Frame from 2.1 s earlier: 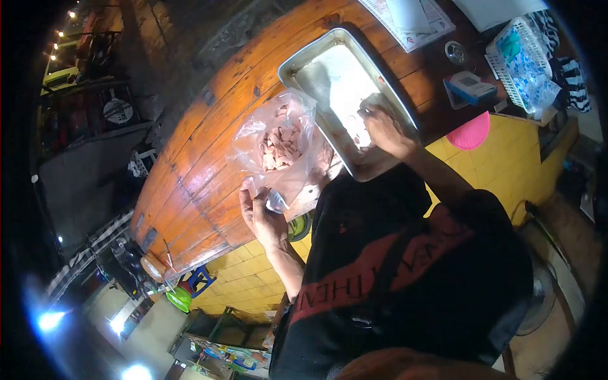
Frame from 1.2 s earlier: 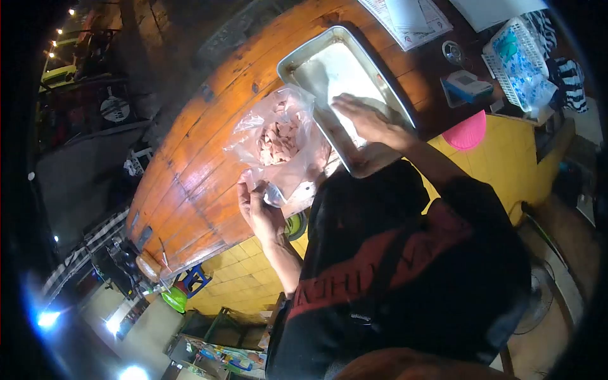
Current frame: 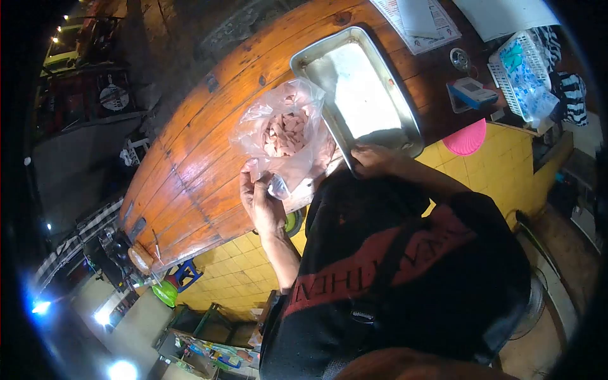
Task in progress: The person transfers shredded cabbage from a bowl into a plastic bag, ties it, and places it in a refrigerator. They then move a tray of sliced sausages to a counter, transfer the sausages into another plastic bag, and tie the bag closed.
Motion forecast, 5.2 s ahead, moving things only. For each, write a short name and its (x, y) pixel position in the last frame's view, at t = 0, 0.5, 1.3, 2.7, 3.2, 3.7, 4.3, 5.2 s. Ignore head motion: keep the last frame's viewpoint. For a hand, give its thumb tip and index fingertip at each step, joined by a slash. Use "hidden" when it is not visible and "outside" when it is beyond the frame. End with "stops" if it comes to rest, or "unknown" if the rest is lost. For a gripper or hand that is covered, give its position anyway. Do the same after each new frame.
left hand: (266, 173)/(254, 159) (271, 181)/(260, 165) (271, 179)/(262, 170) (241, 179)/(240, 180) (280, 167)/(271, 161) (315, 357)/(326, 343) (341, 347)/(350, 331) (259, 195)/(256, 191)
right hand: (359, 164)/(355, 152) (357, 164)/(358, 160) (279, 140)/(268, 138) (367, 152)/(361, 145) (369, 155)/(366, 153) (333, 141)/(330, 144) (394, 85)/(393, 85) (360, 171)/(358, 164)

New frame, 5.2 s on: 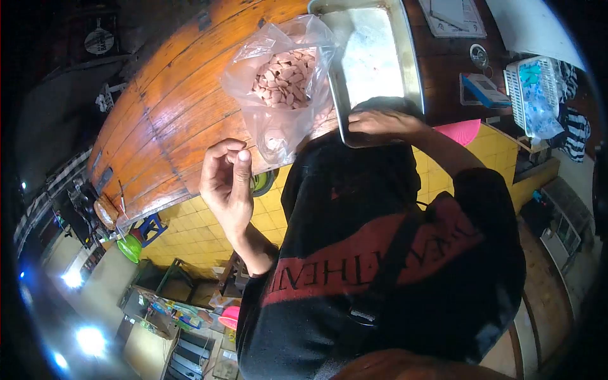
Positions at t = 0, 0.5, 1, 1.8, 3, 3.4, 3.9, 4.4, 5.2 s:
clear plastic bag of sliced sausages: (282, 84) (282, 84) (282, 84) (282, 84) (285, 84) (285, 86) (282, 86) (275, 92) (261, 165)
left hand: (242, 148)/(239, 142) (258, 141)/(252, 136) (262, 138)/(256, 132) (264, 127)/(250, 119) (274, 136)/(250, 120) (269, 144)/(245, 126) (262, 150)/(240, 137) (232, 163)/(214, 158) (227, 177)/(208, 160)
right hand: (356, 139)/(354, 130) (364, 130)/(364, 128) (361, 131)/(361, 128) (310, 81)/(303, 73) (371, 134)/(368, 134) (340, 77)/(316, 72) (296, 68)/(279, 71) (287, 31)/(285, 19) (203, 210)/(196, 200)

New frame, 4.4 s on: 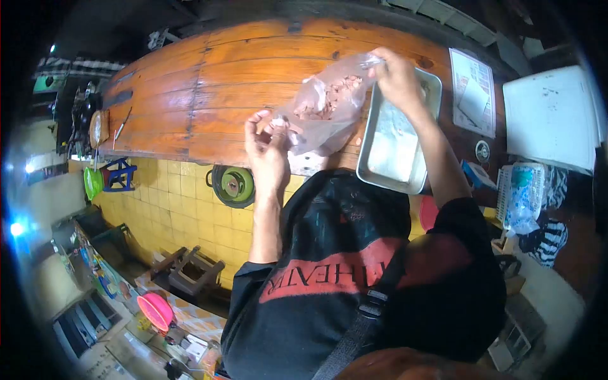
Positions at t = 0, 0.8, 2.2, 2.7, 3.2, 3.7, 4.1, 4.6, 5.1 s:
clear plastic bag of sliced sausages: (328, 103) (285, 144) (282, 124) (282, 119) (290, 129) (300, 136) (275, 122) (279, 123) (289, 130)
left hand: (282, 121)/(269, 111) (285, 120)/(283, 96) (312, 130)/(313, 124) (311, 138)/(321, 118) (283, 128)/(279, 90) (280, 116)/(283, 92) (303, 139)/(311, 131) (314, 135)/(325, 126) (283, 126)/(275, 104)
right hand: (369, 62)/(371, 54) (264, 120)/(261, 111) (295, 122)/(291, 104) (288, 121)/(287, 103) (281, 121)/(285, 103) (295, 138)/(303, 133) (271, 131)/(269, 110) (278, 113)/(278, 106) (285, 119)/(288, 110)

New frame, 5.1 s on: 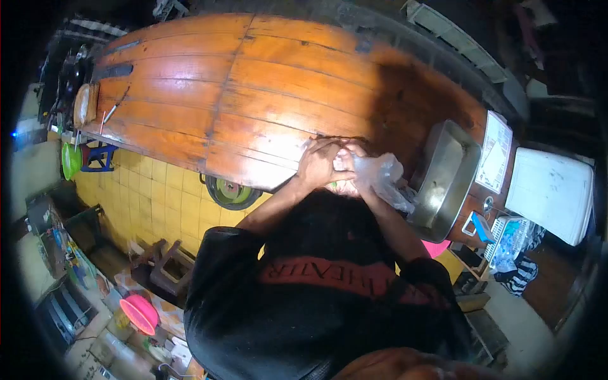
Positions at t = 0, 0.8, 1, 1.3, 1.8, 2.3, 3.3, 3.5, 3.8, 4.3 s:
clear plastic bag of sliced sausages: (344, 169) (365, 170) (366, 173) (372, 174) (359, 153) (360, 166) (364, 172) (359, 178) (352, 173) (355, 170)
left hand: (349, 171)/(343, 143) (324, 142)/(353, 161) (309, 143)/(343, 154) (304, 91)/(355, 100) (356, 129)/(380, 137) (350, 156)/(358, 160) (359, 176)/(348, 180) (351, 180)/(349, 172) (347, 171)/(348, 171) (345, 175)/(345, 175)
right hand: (341, 155)/(345, 145) (360, 154)/(358, 138) (362, 163)/(362, 139) (410, 147)/(410, 122) (400, 159)/(399, 147) (369, 173)/(378, 157) (385, 183)/(383, 172) (363, 173)/(359, 159) (356, 164)/(359, 159) (352, 163)/(356, 161)

